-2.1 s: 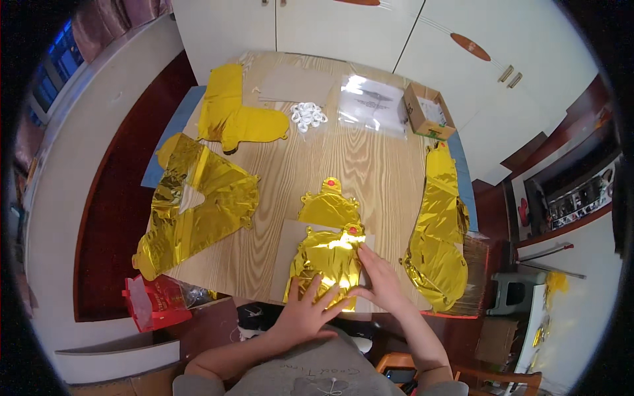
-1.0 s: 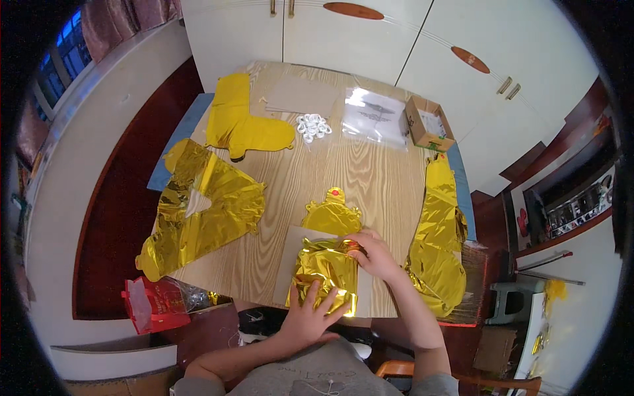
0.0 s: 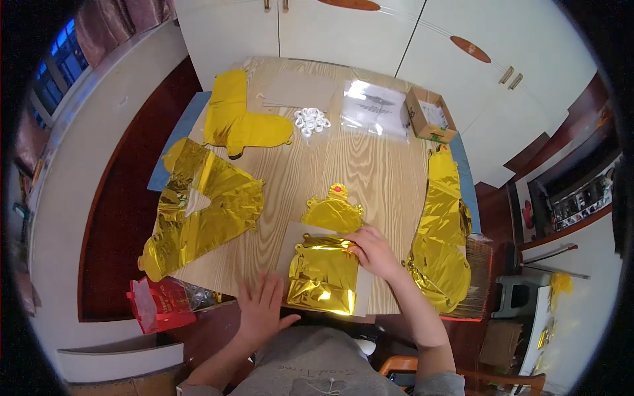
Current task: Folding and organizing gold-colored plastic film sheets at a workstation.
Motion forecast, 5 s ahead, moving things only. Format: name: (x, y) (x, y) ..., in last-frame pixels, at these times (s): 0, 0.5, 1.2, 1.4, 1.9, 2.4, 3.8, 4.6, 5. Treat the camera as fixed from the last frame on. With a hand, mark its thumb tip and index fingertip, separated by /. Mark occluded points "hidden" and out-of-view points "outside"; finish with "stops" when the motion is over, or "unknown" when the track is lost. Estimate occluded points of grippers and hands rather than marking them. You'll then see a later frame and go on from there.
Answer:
cardboard card with FALL print: (324, 267) (324, 267) (324, 267) (324, 267) (324, 267) (324, 267) (324, 264) (405, 207) (405, 207)
left hand: (299, 321)/(281, 283) (311, 331)/(302, 293) (313, 328)/(311, 293) (312, 329)/(310, 293) (311, 329)/(309, 295) (335, 342)/(330, 297) (333, 334)/(336, 296) stops
right hand: (351, 248)/(344, 236) (352, 248)/(344, 234) (353, 244)/(349, 228) (354, 268)/(349, 258) (351, 319)/(347, 311) (349, 314)/(349, 304) (364, 238)/(367, 236) (356, 252)/(368, 245) (342, 246)/(354, 238)

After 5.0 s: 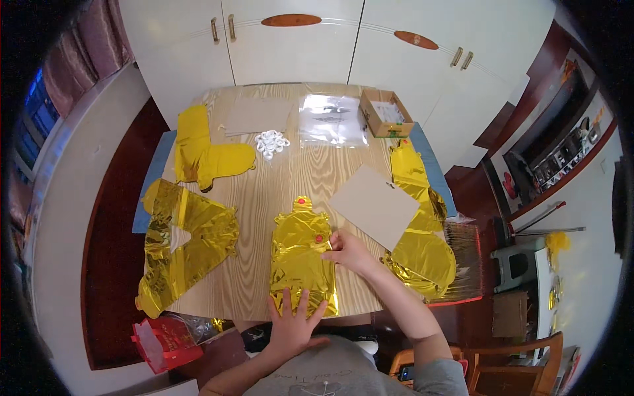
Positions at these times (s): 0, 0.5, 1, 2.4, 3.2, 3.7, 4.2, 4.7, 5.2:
right hand: (321, 255)/(331, 246) (324, 251)/(332, 250) (320, 267)/(313, 255) (332, 257)/(329, 235) (293, 292)/(278, 272) (281, 246)/(287, 238) (277, 242)/(281, 240) (272, 252)/(277, 231) (274, 252)/(282, 217)

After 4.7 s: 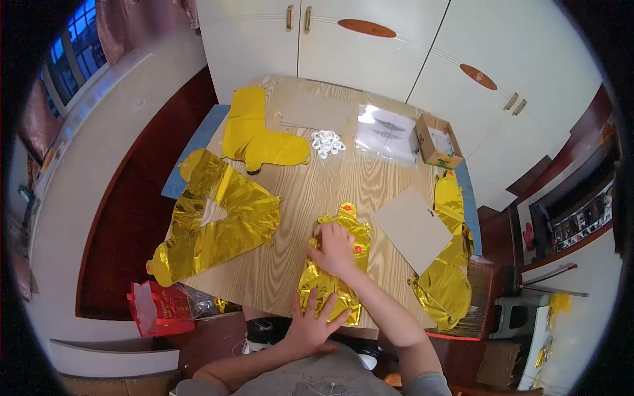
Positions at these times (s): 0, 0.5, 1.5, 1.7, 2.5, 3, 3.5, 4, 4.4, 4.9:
folded gold foil balloon bundle: (334, 268) (333, 267) (355, 268) (362, 271) stops
cardboard card with FALL print: (412, 229) (412, 229) (412, 229) (412, 229) (412, 229) (410, 225) (397, 225) (379, 253) (321, 323) (326, 310)
left hand: (334, 347)/(347, 311) (336, 349)/(349, 312) (335, 347)/(343, 312) (335, 346)/(338, 306) (305, 335)/(296, 299) (319, 338)/(319, 315) (316, 330)/(320, 312) (299, 312)/(298, 289) (293, 298)/(288, 266) (303, 292)/(301, 267)
right hand: (306, 250)/(316, 231) (307, 250)/(324, 219) (348, 333)/(345, 321) (351, 333)/(350, 321) (368, 323)/(372, 308) (397, 262)/(399, 242) (406, 239)/(423, 206) (409, 294)/(404, 280) (329, 362)/(317, 348) (327, 349)/(318, 335)

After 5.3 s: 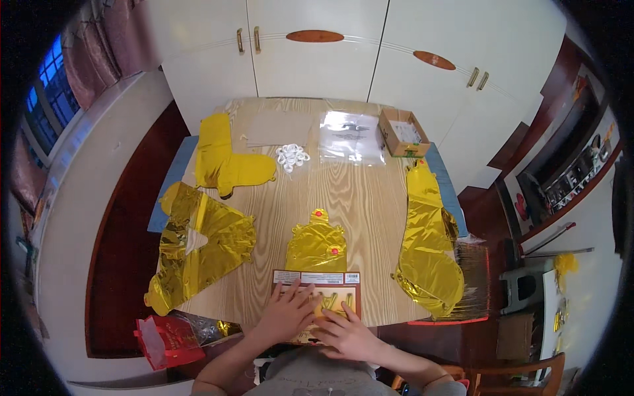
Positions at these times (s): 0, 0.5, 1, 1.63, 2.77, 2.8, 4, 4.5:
folded gold foil balloon bundle: (317, 251) (317, 247) (317, 245) (317, 245) (313, 288) (313, 288) (322, 290) (319, 291)
left hand: (313, 316)/(318, 298) (317, 318)/(321, 295) (319, 318)/(323, 293) (319, 316)/(323, 293) (314, 315)/(316, 295) (315, 315)/(316, 295) (328, 311)/(319, 269) (311, 302)/(302, 269)
right hand: (325, 347)/(315, 332) (335, 260)/(337, 235) (333, 251)/(335, 220) (336, 248)/(337, 224) (342, 290)/(332, 282) (342, 290)/(332, 282) (339, 297)/(335, 289) (339, 309)/(335, 292)

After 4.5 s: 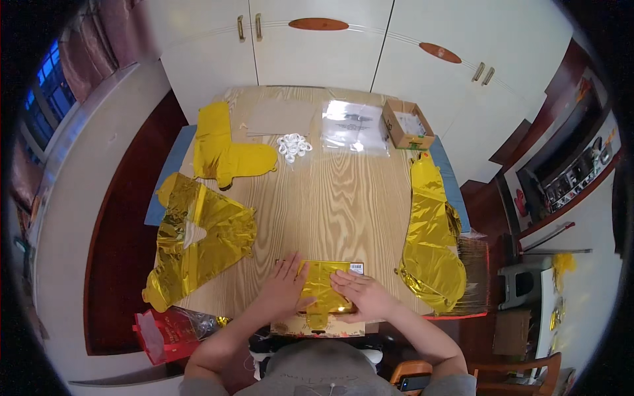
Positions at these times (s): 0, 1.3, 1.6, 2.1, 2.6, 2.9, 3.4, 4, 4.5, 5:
left hand: (313, 296)/(304, 262) (306, 282)/(300, 250) (330, 280)/(338, 254) (327, 281)/(339, 254) (327, 275)/(339, 250) stops
right hand: (341, 304)/(337, 287) (332, 296)/(336, 257) (333, 297)/(337, 265) (322, 312)/(325, 287) (320, 296)/(321, 279) (319, 295)/(317, 277) (321, 308)/(315, 289) (324, 287)/(321, 279) (329, 286)/(325, 281) (314, 292)/(317, 286)

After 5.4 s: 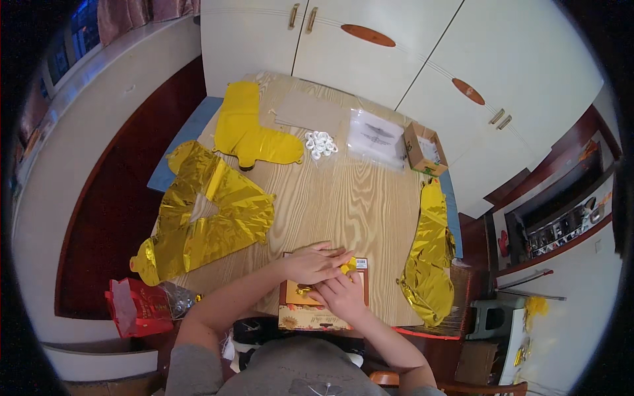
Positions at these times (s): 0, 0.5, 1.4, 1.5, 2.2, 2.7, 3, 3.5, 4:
right hand: (310, 293)/(317, 283) (314, 294)/(312, 289) (314, 331)/(318, 302) (314, 331)/(317, 302) (321, 325)/(320, 303) (345, 278)/(339, 260) (338, 284)/(339, 264) (334, 293)/(338, 262) (332, 291)/(336, 259)

